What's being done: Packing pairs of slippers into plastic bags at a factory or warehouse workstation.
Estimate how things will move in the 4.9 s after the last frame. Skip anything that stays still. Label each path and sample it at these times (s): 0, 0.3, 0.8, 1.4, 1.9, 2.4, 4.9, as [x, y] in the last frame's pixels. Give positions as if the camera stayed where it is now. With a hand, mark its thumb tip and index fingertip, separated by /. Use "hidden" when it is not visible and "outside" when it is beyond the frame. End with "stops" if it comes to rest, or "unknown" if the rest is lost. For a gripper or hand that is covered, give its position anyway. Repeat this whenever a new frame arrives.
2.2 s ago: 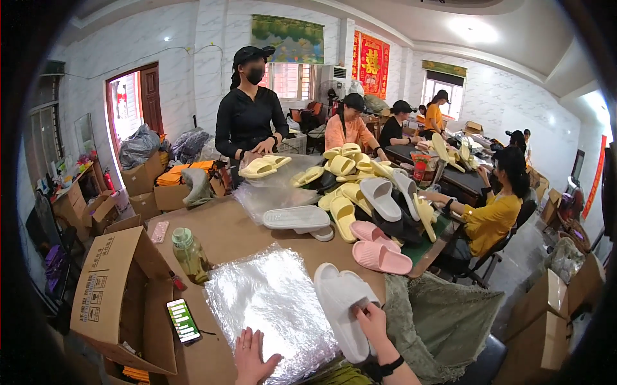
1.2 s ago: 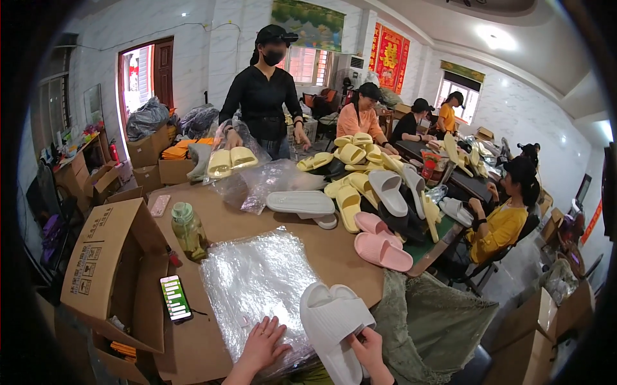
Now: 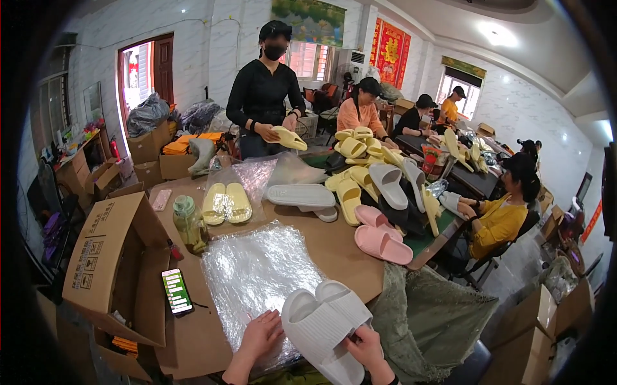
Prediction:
light grey ribbed slipper pair: [326, 327] [325, 329] [323, 330] [337, 331] [319, 340] [331, 334] [289, 291]
left hand: [283, 332]/[280, 318] [278, 326]/[279, 314] [271, 328]/[275, 318] [284, 327]/[280, 299] [283, 321]/[283, 311] [280, 319]/[279, 300] [263, 329]/[269, 321]
right hand: [340, 338]/[347, 334] [339, 338]/[347, 335] [339, 342]/[346, 338] [354, 335]/[354, 329] [342, 344]/[339, 336] [342, 341]/[354, 342] [399, 289]/[389, 288]

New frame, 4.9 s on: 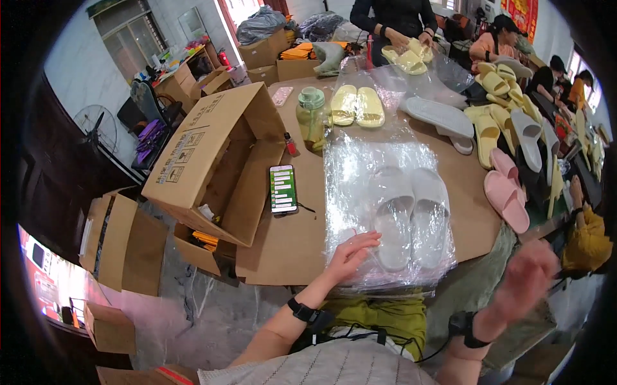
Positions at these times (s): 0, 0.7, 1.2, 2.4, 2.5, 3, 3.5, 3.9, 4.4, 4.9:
light grey ribbed slipper pair: [410, 217] [413, 215] [494, 233] [423, 285] [430, 278] [412, 273] [425, 276] [412, 265] [400, 248] [406, 209]
left hand: [366, 250]/[377, 244] [362, 244]/[377, 238] [384, 274]/[390, 242] [394, 249]/[402, 235] [398, 258]/[407, 243] [387, 252]/[398, 235] [401, 267]/[415, 250] [411, 281]/[426, 266] [411, 292]/[431, 282] [390, 282]/[408, 260]
right hand: [534, 264]/[526, 257] [410, 213]/[425, 214] [503, 243]/[503, 245] [425, 295]/[438, 299] [429, 285]/[441, 291] [415, 275]/[428, 279] [424, 281]/[435, 288] [414, 275]/[424, 277] [401, 269]/[407, 269] [401, 216]/[418, 207]

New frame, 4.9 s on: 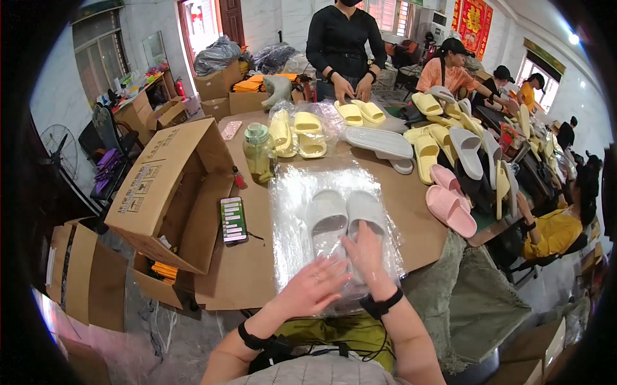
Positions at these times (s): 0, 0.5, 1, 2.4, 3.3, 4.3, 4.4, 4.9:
light grey ribbed slipper pair: [345, 229] [344, 237] [344, 237] [344, 237] [356, 237] hidden hidden hidden
pink slipper pair: [450, 202] [450, 202] [450, 202] [450, 202] [450, 202] [450, 202] [450, 202] [437, 202]
left hand: [338, 295]/[350, 273] [323, 295]/[322, 268] [318, 277]/[317, 254] [317, 277]/[313, 254] [321, 271]/[311, 241] [319, 275]/[312, 252] stops
right hand: [343, 236]/[359, 226] [436, 380]/[437, 374] outside [363, 270]/[374, 275] [354, 237]/[363, 243] [463, 287]/[471, 283] [463, 274]/[469, 269] [447, 206]/[450, 198]

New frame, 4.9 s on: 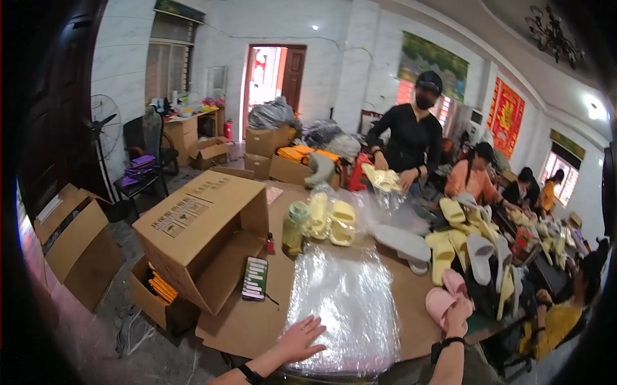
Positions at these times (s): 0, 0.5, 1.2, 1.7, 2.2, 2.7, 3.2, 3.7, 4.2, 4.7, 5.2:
pink slipper pair: [449, 302] [443, 301] [410, 309] [415, 309] [417, 321] [427, 318] [374, 329] [415, 354] [393, 358] stops
left hand: [329, 347]/[328, 326] [331, 344]/[331, 323] [330, 345]/[330, 324] [330, 344]/[330, 323] [331, 344]/[332, 324] [326, 343]/[326, 332] [327, 346]/[324, 333] [333, 353]/[336, 330] [341, 345]/[348, 334] [346, 347]/[346, 335] [345, 340]/[347, 332]
right hand: [458, 307]/[462, 299] [439, 301]/[451, 297] [418, 306]/[420, 302] [416, 310]/[420, 307] [425, 318]/[431, 319] [432, 321]/[434, 324] [376, 329]/[382, 332] [419, 355]/[418, 354] [398, 369]/[403, 360] stops

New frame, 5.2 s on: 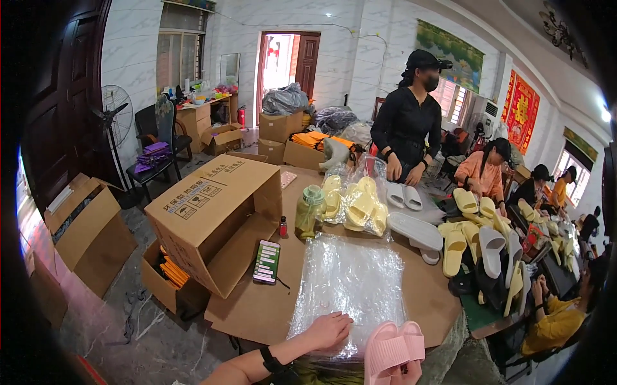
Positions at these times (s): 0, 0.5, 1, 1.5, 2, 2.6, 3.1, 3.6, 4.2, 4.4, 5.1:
pink slipper pair: [393, 352] [379, 357] [374, 362] [406, 364] [376, 367] [366, 340] [369, 304] [364, 305] [358, 301] [358, 300] [444, 372]
clear plastic bag: [351, 294] [350, 295] [351, 296] [350, 300] [353, 301] [357, 304] [358, 304] [358, 308] [350, 304] [352, 301] [438, 377]
left hand: [348, 329]/[350, 321] [348, 329]/[346, 326] [354, 327]/[361, 318] [349, 339]/[354, 326] [347, 328]/[349, 324] [357, 350]/[366, 345] [347, 356]/[355, 349] [334, 337]/[339, 308] [323, 337]/[327, 309] [323, 335]/[327, 306] [319, 332]/[320, 308]
right hand: [397, 363]/[404, 352] [382, 370]/[390, 356] [375, 367]/[382, 367] [405, 372]/[411, 373] [385, 378]/[393, 365] [366, 346]/[372, 345] [364, 310]/[378, 302] [360, 373]/[361, 364] [349, 297]/[360, 300] [356, 295]/[361, 299] [446, 375]/[448, 372]

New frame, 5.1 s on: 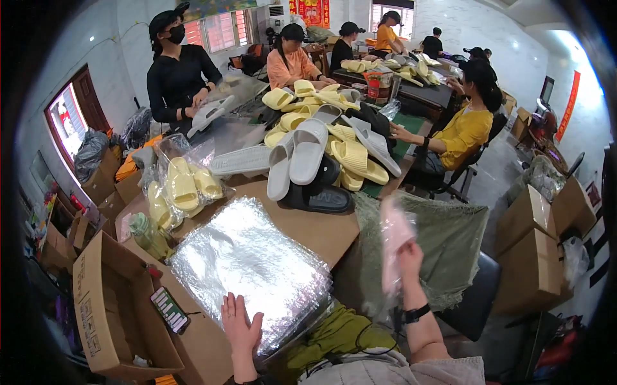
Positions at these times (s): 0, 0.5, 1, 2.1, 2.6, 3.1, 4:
light grey slipper pair: [297, 158] [297, 158] [297, 158] [230, 242] [239, 274] [258, 259] [300, 265]
right hand: [400, 245]/[399, 242] [408, 239]/[411, 238] [290, 186]/[291, 201] [312, 250]/[305, 255] [283, 277]/[292, 258] [273, 244]/[284, 237] [320, 258]/[330, 254]

